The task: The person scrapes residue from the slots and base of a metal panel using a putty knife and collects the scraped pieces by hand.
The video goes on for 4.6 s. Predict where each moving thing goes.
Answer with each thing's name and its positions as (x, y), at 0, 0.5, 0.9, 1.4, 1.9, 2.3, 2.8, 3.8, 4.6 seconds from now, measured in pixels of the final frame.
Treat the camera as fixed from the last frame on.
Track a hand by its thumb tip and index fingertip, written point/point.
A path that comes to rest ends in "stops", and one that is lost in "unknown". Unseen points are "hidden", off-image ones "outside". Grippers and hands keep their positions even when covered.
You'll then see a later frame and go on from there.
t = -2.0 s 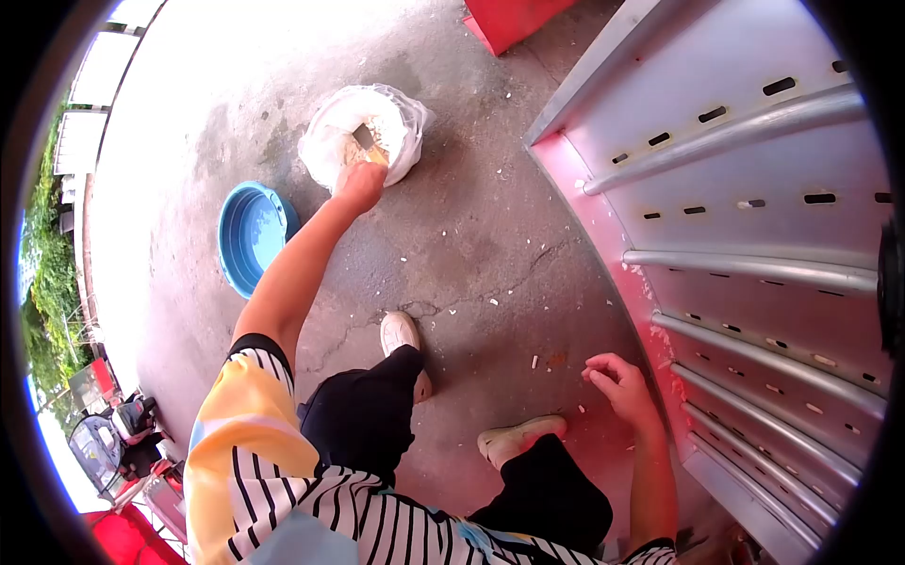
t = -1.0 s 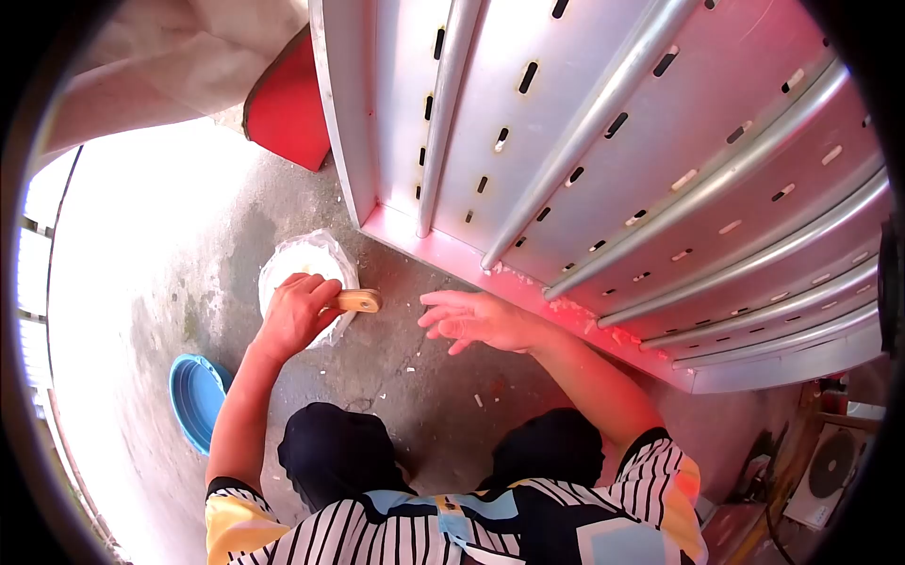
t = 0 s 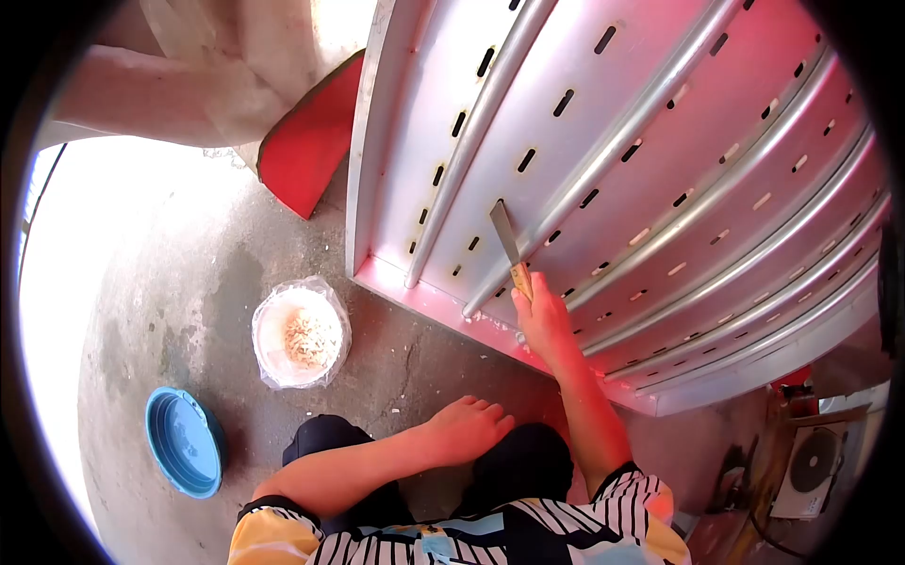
putty knife with wooden handle: (515, 260) (539, 309) (532, 290) (543, 279) (561, 269) (590, 261) (568, 285) (641, 210) (655, 164)
left hand: (488, 442)/(502, 424) (476, 439)/(486, 420) (478, 435)/(490, 415) (475, 433)/(483, 416) (474, 438)/(480, 423) stops
right hand: (518, 290)/(526, 281) (535, 316)/(523, 325) (530, 297)/(518, 307) (537, 287)/(524, 296) (548, 275)/(540, 281) (577, 275)/(581, 272) (556, 297)/(551, 300) (618, 222)/(613, 227) (648, 166)/(630, 167)

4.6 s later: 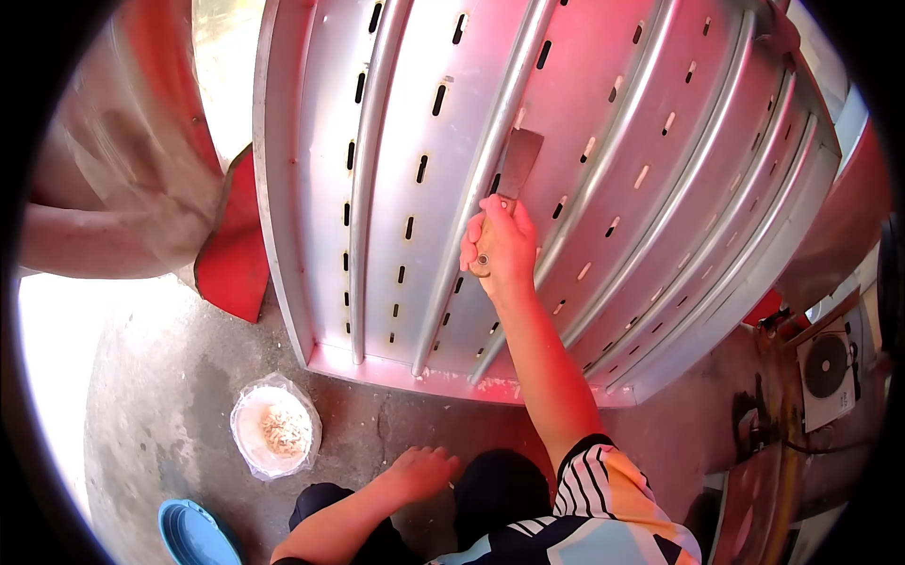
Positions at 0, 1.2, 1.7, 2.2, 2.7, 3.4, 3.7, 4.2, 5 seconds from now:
putty knife with wooden handle: (506, 196) (566, 206) (545, 242) (569, 207) (500, 337) (511, 312) (537, 258) (518, 308) (542, 258)
right hand: (499, 201)/(486, 208) (574, 206)/(553, 228) (550, 235)/(533, 252) (571, 207)/(553, 225) (503, 338)/(491, 350) (513, 315)/(500, 330) (537, 265)/(521, 279) (521, 309)/(506, 325) (544, 262)/(529, 282)

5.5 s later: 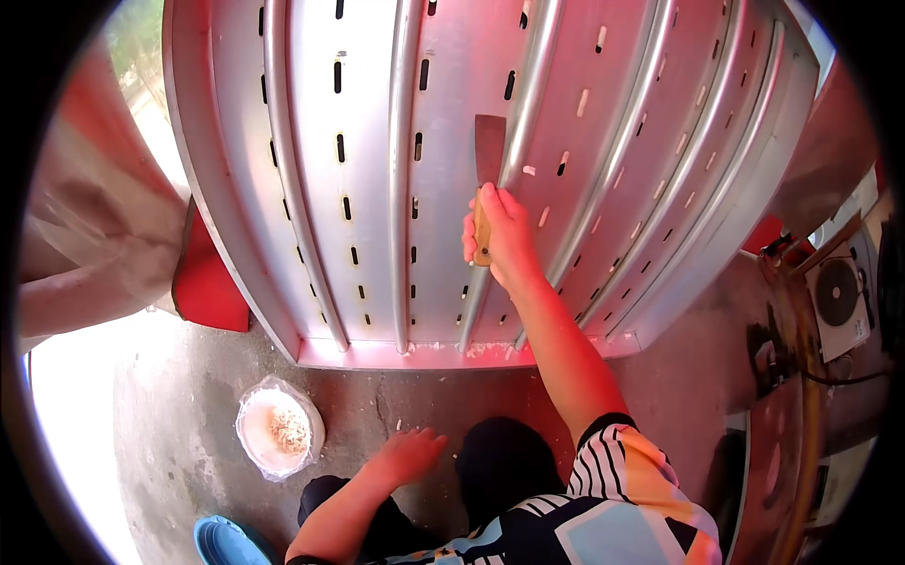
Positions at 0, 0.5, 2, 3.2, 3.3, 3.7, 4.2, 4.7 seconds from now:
putty knife with wooden handle: (486, 179) (501, 118) (465, 316) (459, 336) (464, 362) (460, 338) (469, 355) (465, 358)
left hand: (434, 463)/(438, 440) (434, 462)/(439, 439) (430, 482)/(434, 457) (431, 464)/(434, 439) (431, 468)/(435, 442) stops
right hand: (488, 182)/(472, 205) (502, 117)/(486, 144) (466, 319)/(460, 332) (460, 337)/(461, 353) (464, 364)/(468, 379) (466, 337)/(458, 357) (478, 351)/(468, 372) (473, 356)/(464, 374)

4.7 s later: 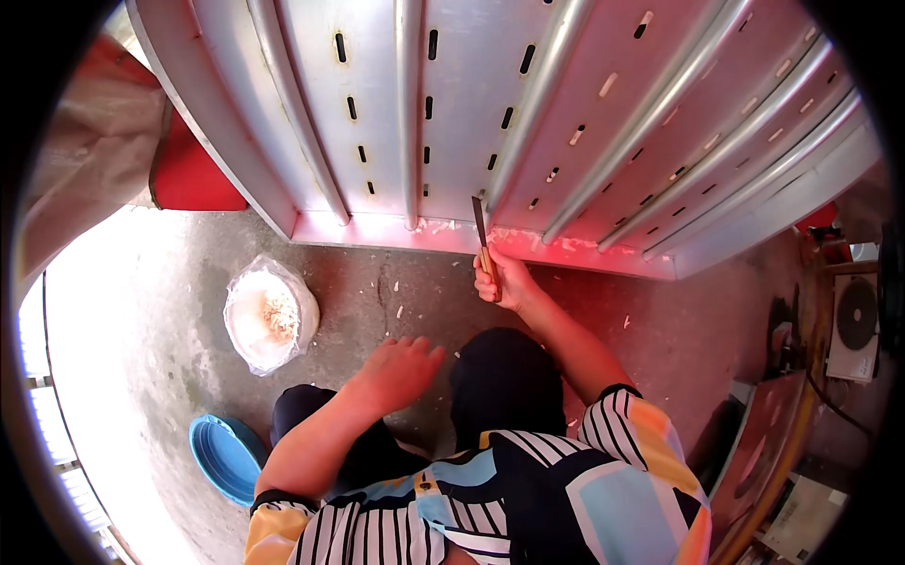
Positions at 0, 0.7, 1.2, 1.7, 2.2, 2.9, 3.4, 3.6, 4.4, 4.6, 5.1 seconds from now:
putty knife with wooden handle: (484, 244) (557, 246) (556, 242) (538, 231) (535, 226) (553, 192) (552, 200) (551, 198) (555, 198) (561, 200) (548, 206)
left hand: (425, 384)/(433, 355) (437, 380)/(442, 360) (442, 368)/(446, 355) (434, 376)/(444, 348) (435, 379)/(444, 352) (435, 376)/(445, 349) (433, 374)/(443, 345) (436, 375)/(446, 346) stops
right hand: (493, 244)/(479, 265) (555, 260)/(563, 253) (557, 255)/(562, 259) (546, 233)/(531, 243) (541, 229)/(527, 240) (564, 197)/(542, 213) (566, 204)/(540, 219) (565, 202)/(541, 217) (568, 196)/(547, 212) (576, 204)/(548, 222) (561, 207)/(542, 218)

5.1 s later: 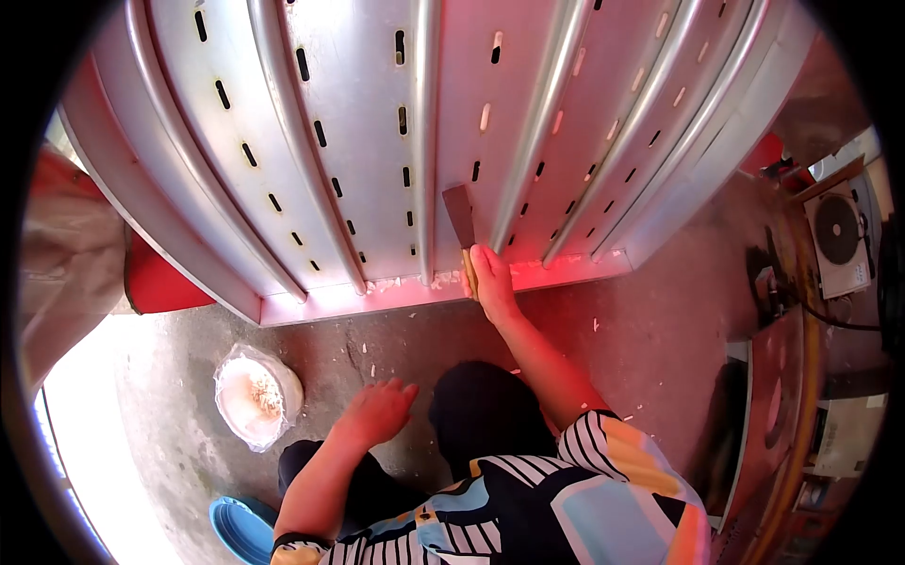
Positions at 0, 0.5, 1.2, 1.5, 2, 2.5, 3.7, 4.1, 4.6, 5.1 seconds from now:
putty knife with wooden handle: (467, 244) (493, 198) (475, 192) (483, 185) (509, 169) (519, 175) (524, 193) (507, 135) (507, 1) (511, 78)
right hand: (478, 242)/(465, 257) (485, 211)/(483, 211) (476, 193)/(467, 198) (477, 203)/(470, 208) (500, 193)/(497, 194) (516, 192)/(524, 195) (521, 206)/(531, 187) (516, 141)/(495, 153) (529, 25)/(492, 39) (522, 79)/(499, 94)

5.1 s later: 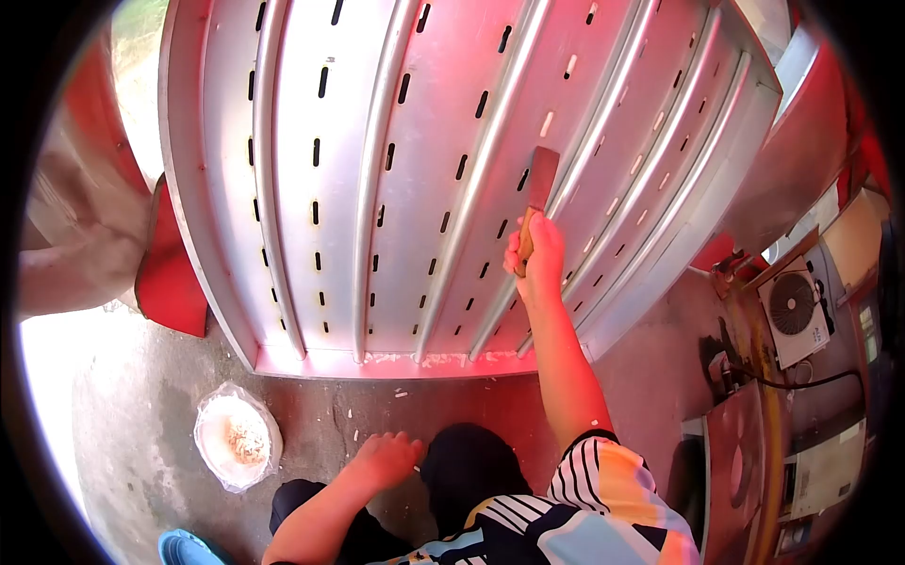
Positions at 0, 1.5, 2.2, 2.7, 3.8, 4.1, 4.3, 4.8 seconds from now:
putty knife with wooden handle: (534, 206) (517, 237) (543, 177) (556, 166) (592, 69) (595, 53) (603, 54) (603, 62)
right hand: (543, 209)/(523, 216) (525, 241)/(506, 252) (552, 184)/(530, 193) (559, 173)/(540, 183) (599, 67)/(582, 79) (593, 56)/(581, 69) (597, 66)/(604, 71) (615, 63)/(595, 78)

